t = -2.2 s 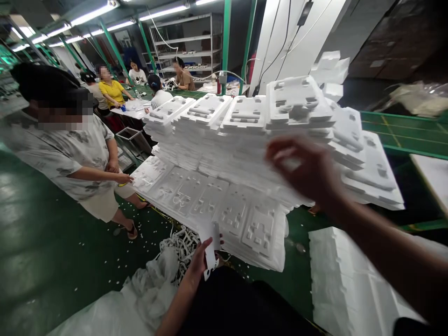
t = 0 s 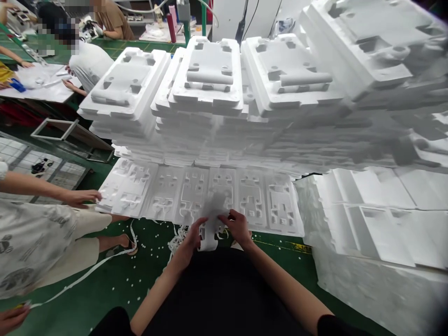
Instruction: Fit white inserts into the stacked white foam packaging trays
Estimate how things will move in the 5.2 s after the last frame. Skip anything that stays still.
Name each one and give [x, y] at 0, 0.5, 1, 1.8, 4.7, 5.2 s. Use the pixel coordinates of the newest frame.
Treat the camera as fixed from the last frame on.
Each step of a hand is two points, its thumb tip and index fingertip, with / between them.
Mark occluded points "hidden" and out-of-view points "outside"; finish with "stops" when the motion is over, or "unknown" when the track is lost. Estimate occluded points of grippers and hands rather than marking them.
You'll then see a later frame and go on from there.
white die-cut insert sheet: [214, 211] [215, 206] [220, 199] [222, 200] [223, 194] [223, 194]
white die-cut insert sheet: hidden [193, 221] [187, 225] [189, 228] [183, 230] [200, 247]
right hand: [218, 214]/[223, 219] [221, 205]/[221, 206] [226, 193]/[229, 196] [228, 191]/[229, 193] unknown

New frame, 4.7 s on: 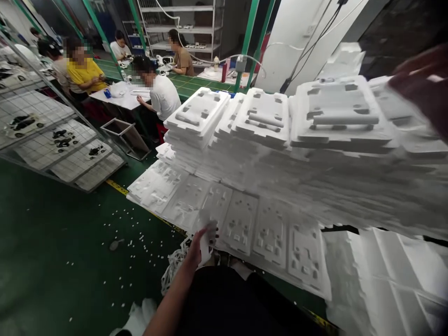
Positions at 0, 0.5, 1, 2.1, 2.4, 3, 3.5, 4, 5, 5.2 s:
white die-cut insert sheet: [204, 237] [219, 259] [209, 250] [208, 216] [214, 205] stops
left hand: [207, 227]/[215, 228] [219, 244]/[221, 244] [216, 242]/[217, 240] [203, 212]/[203, 213] [207, 201]/[208, 200] stops

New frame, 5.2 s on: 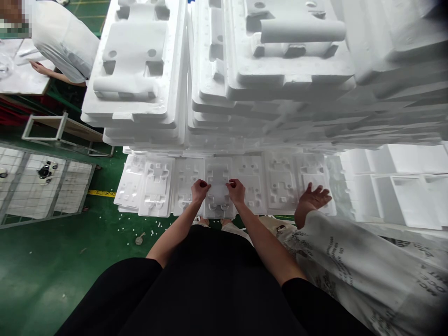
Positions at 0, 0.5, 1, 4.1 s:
left hand: [209, 185]/[207, 186] [209, 185]/[207, 186] [215, 199]/[217, 193] [50, 244]/[71, 241]
right hand: [227, 183]/[228, 182] [228, 183]/[228, 181] [221, 197]/[217, 194] unknown

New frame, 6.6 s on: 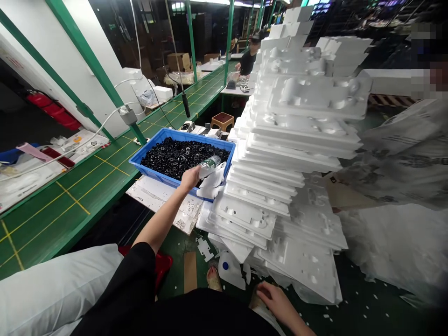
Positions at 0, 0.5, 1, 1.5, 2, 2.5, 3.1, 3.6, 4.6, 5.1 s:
white die-cut insert sheets: [209, 174] [198, 195] outside hidden hidden hidden hidden hidden hidden hidden
left hand: [199, 172]/[202, 172] [194, 192]/[192, 186] outside unknown
right hand: [256, 289]/[255, 293] [292, 279]/[280, 283] outside unknown

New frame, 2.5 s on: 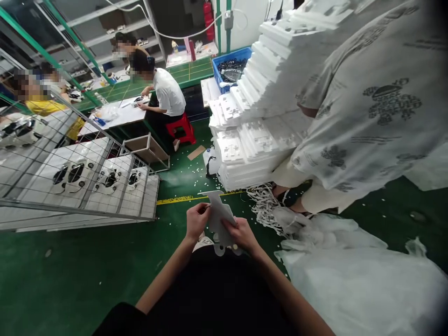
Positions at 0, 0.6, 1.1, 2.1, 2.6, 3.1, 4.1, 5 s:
white die-cut insert sheets: [220, 220] [217, 223] [219, 222] [219, 226] [223, 223] [224, 226] [220, 227] [209, 196]
left hand: [212, 208]/[214, 208] [210, 213]/[209, 211] [210, 214]/[207, 210] [220, 214]/[217, 211] [226, 213]/[222, 212] [220, 213]/[221, 211] [221, 216]/[220, 213] [211, 191]/[206, 191]
right hand: [221, 221]/[226, 233] [216, 225]/[223, 232] [218, 224]/[218, 225] [218, 229]/[219, 232] [228, 210]/[227, 209] [228, 208]/[227, 201] [218, 225]/[215, 218] [247, 206]/[246, 206]

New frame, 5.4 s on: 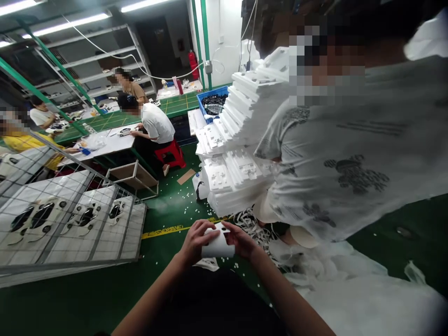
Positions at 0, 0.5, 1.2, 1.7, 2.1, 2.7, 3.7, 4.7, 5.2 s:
white die-cut insert sheets: [217, 243] [207, 180] [209, 163] [206, 153] [200, 150] [192, 156] [191, 175] stops
white die-cut insert sheet: hidden hidden hidden hidden hidden [199, 156] [217, 174] stops
left hand: [214, 239]/[222, 233] [192, 183]/[193, 178] [209, 157]/[215, 157] [214, 151]/[210, 147] [205, 148]/[206, 151] [197, 156]/[197, 158] [199, 173]/[195, 176] stops
right hand: [221, 220]/[218, 229] [210, 178]/[211, 178] [211, 163]/[210, 165] [207, 153]/[210, 153] [205, 149]/[207, 153] [205, 155]/[206, 159] [221, 169]/[222, 170] stops

